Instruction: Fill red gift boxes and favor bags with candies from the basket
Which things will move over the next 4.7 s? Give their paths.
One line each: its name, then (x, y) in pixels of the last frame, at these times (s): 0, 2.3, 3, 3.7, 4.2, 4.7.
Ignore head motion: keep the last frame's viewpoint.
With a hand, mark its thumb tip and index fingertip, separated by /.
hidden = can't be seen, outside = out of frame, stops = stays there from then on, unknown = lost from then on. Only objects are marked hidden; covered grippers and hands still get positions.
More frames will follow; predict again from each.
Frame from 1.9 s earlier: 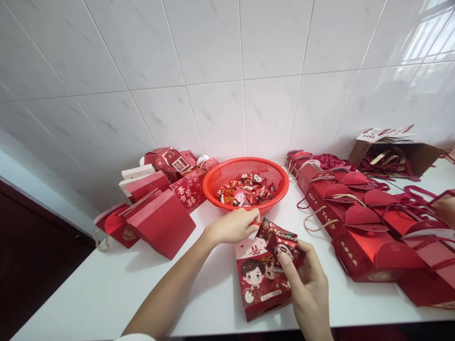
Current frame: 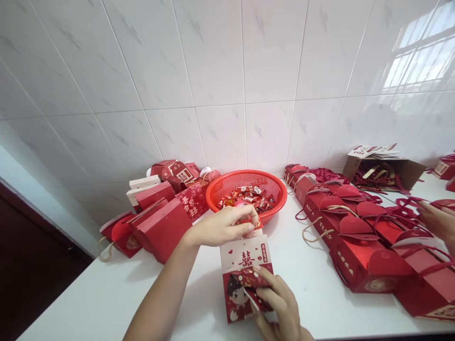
red and cream cartoon couple gift box: (246, 275) (218, 255) (207, 251) (233, 245) (233, 246) (236, 256)
bunch of dark red wrapped candies: (252, 286) hidden (235, 201) (251, 198) (241, 200) (233, 213)
small orange-red wrapped candy: (250, 225) (226, 222) (215, 217) hidden hidden hidden
left hand: (258, 228)/(254, 231) (224, 225)/(229, 232) (206, 222)/(217, 227) (239, 222)/(254, 210) (231, 225)/(246, 207) (223, 243)/(245, 198)

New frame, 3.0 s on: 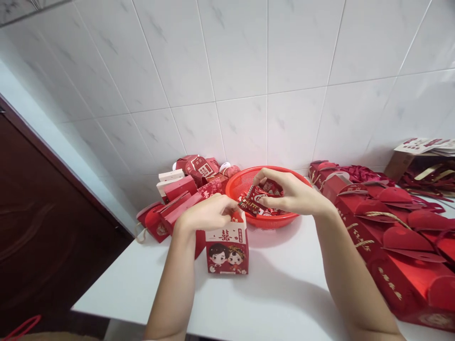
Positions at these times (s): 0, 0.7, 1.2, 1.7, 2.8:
red and cream cartoon couple gift box: (227, 247) (255, 246) (254, 247) (257, 257) (256, 258)
bunch of dark red wrapped candies: (257, 200) (275, 198) (264, 200) (255, 212) (254, 218)
left hand: (227, 219)/(237, 224) (261, 223)/(278, 211) (252, 224)/(268, 206) (244, 242)/(267, 196) (242, 242)/(263, 186)
right hand: (263, 199)/(258, 191) (281, 203)/(271, 190) (269, 207)/(261, 197) (259, 217)/(249, 210) (261, 219)/(241, 218)

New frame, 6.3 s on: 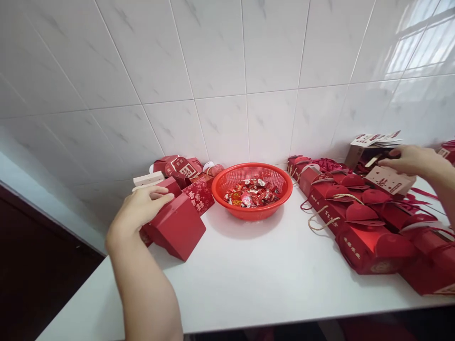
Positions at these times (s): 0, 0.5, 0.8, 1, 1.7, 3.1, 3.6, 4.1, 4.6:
plain red gift box with oval window: (178, 227) (193, 239) (226, 246) (236, 240) (235, 235) (235, 244) stops
left hand: (175, 197)/(171, 196) (201, 207)/(206, 195) (223, 196)/(230, 202) (224, 197)/(230, 204) (234, 204)/(227, 216) (240, 207)/(248, 193) (244, 187)/(243, 185) (255, 211)/(259, 209) (247, 185)/(257, 183)
right hand: (372, 162)/(385, 163) (249, 210)/(249, 207) (222, 214)/(227, 214) (239, 203)/(242, 211) (254, 178)/(253, 182) (256, 185)/(262, 183) (262, 174)/(262, 173) stops

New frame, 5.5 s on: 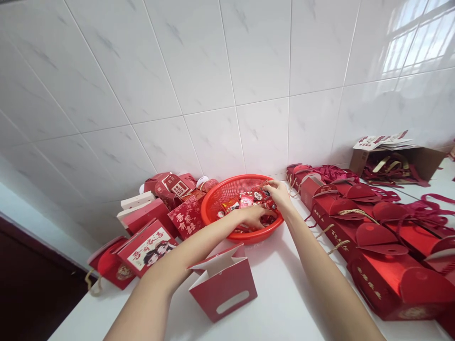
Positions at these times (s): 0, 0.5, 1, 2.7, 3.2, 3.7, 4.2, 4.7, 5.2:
plain red gift box with oval window: (223, 285) (223, 285) (223, 285) (223, 285) (223, 285) (228, 283) (238, 268) stops
bunch of red and orange wrapped candies: (267, 197) (264, 198) (261, 198) (265, 198) (252, 182) (262, 188) (233, 218) (234, 222) (233, 226)
left hand: (264, 229)/(276, 224) (256, 198)/(256, 193) (252, 186)/(252, 182) (247, 193)/(246, 191) (248, 189)/(245, 185) (214, 263)/(211, 273) (226, 229)/(226, 241) (224, 229)/(226, 240) (225, 230)/(230, 239)
right hand: (263, 187)/(262, 185) (263, 187)/(262, 185) (259, 188)/(261, 189) (261, 186)/(264, 186) (253, 178)/(253, 176) (264, 184)/(265, 181) (237, 225)/(235, 222) (233, 231)/(225, 232) (231, 232)/(222, 233)

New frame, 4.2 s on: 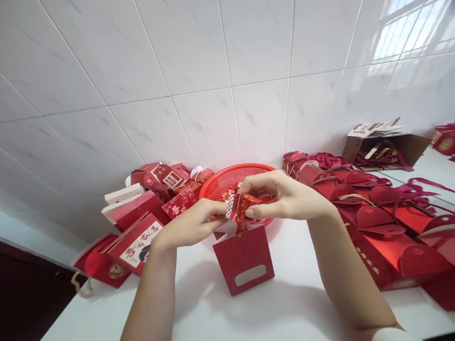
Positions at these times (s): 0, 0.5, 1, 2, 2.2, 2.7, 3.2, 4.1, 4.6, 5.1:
plain red gift box with oval window: (244, 257) (245, 257) (245, 258) (243, 258) (241, 257) (241, 260) (290, 143) (359, 160) (387, 167) (387, 167)
bunch of red and orange wrapped candies: (242, 207) (243, 211) (240, 215) hidden hidden hidden hidden hidden hidden hidden
red floral gift box with gold characters: (181, 203) (181, 203) (181, 203) (181, 203) (181, 203) (181, 203) (181, 203) (181, 203) (184, 212) (192, 232)
left hand: (231, 219)/(232, 231) (229, 219)/(230, 230) (230, 219)/(236, 229) (231, 239)/(230, 239) (228, 234)/(229, 235) (233, 247)/(229, 246) (200, 200)/(203, 190) (201, 193)/(204, 189) (171, 199)/(175, 192) (175, 203)/(182, 184)
right hand: (248, 214)/(245, 211) (242, 221)/(233, 221) (238, 222)/(228, 223) (251, 222)/(259, 227) (253, 222)/(261, 228) (249, 230)/(248, 227) (314, 116)/(317, 118) unknown

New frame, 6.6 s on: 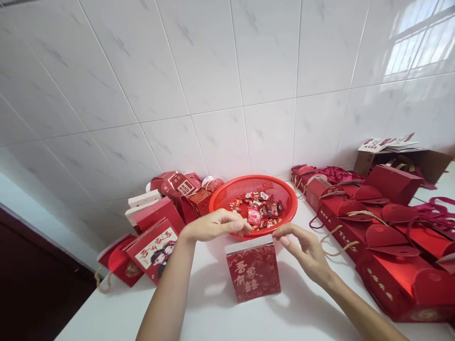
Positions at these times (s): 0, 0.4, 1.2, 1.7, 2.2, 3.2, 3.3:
left hand: (248, 228)/(248, 238) (242, 221)/(243, 222) (245, 210)/(253, 204) (261, 230)/(256, 221) (260, 229)/(261, 227) (269, 235)/(264, 231) (267, 226)/(262, 228)
right hand: (280, 236)/(276, 239) (283, 233)/(282, 243) (281, 240)/(280, 251) (280, 236)/(274, 235) (274, 239)/(269, 229) stops

